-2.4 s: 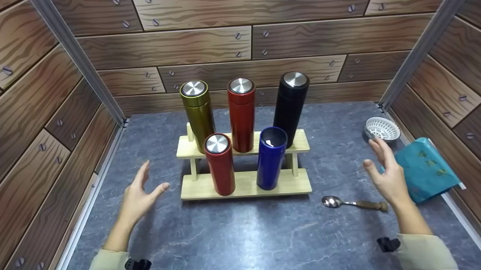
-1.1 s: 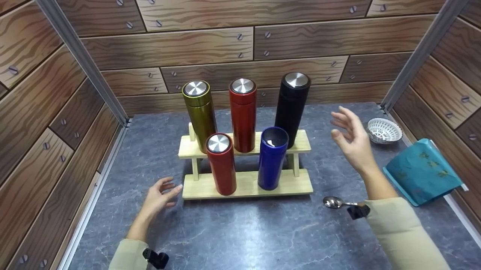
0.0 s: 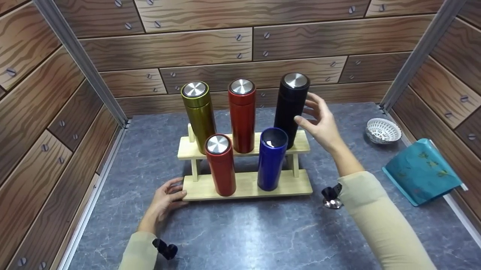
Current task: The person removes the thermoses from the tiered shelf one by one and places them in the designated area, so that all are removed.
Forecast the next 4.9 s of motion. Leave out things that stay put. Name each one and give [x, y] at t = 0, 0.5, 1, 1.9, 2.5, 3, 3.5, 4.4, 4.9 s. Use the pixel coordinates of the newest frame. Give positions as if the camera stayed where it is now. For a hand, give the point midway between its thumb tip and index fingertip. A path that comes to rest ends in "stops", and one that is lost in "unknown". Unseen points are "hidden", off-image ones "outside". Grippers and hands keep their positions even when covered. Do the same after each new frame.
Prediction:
black thermos: [290, 110] [290, 110] [293, 110] [322, 107] [343, 111] [336, 122] [332, 132] [329, 135] [328, 136]
right hand: [306, 110] [298, 110] [300, 110] [330, 106] [349, 111] [343, 122] [338, 132] stops

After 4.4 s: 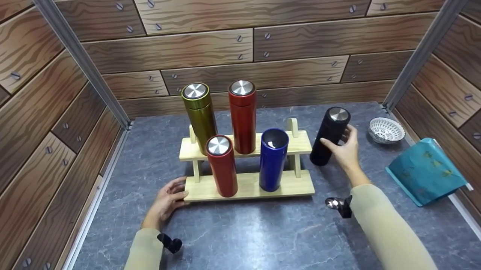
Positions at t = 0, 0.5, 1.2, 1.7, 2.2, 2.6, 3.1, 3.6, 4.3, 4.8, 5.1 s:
right hand: [337, 136] [341, 135] [355, 131] [368, 120] [360, 114] [345, 109] [322, 106] [298, 105] [276, 105] [259, 106] [255, 103]

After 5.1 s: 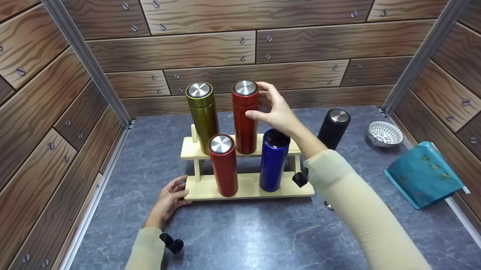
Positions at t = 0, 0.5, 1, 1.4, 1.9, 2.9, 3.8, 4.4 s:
red thermos: [246, 118] [245, 117] [248, 117] [258, 115] [273, 111] [303, 115] [329, 128] [351, 131]
right hand: [258, 104] [251, 101] [254, 101] [264, 99] [280, 97] [313, 98] [340, 111] [366, 115]

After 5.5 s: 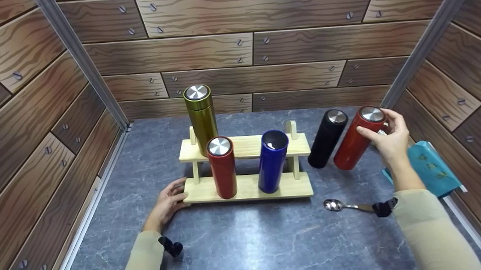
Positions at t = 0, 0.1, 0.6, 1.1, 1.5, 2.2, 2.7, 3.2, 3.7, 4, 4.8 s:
red thermos: [358, 139] [357, 139] [354, 139] [350, 138] [351, 138] [349, 148] stops
right hand: [373, 123] [372, 124] [368, 126] [364, 128] [363, 128] [372, 134] [378, 132] [374, 125] [350, 119] [336, 114] [297, 107]

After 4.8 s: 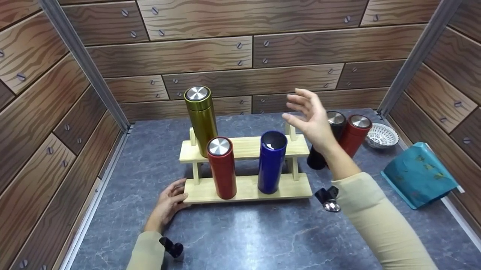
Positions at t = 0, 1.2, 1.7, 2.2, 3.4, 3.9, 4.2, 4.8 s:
olive-gold thermos: [201, 121] [201, 121] [201, 121] [203, 122] [216, 117] [232, 117] [243, 116] [267, 110]
right hand: [295, 108] [235, 102] [218, 99] [207, 104] [221, 103] [237, 100] [250, 99] [275, 94]

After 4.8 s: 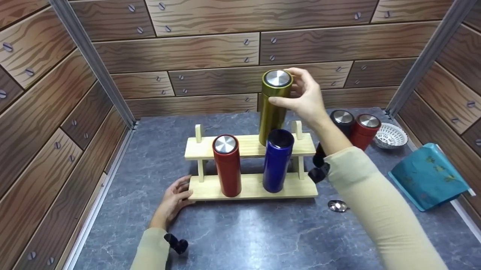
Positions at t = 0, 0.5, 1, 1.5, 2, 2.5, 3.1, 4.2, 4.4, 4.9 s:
olive-gold thermos: [274, 108] [293, 107] [316, 118] [340, 119] [364, 123] [388, 128] [396, 137] [383, 148] stops
right hand: [283, 91] [304, 92] [330, 98] [356, 102] [383, 107] [405, 112] [413, 121] [398, 135] stops

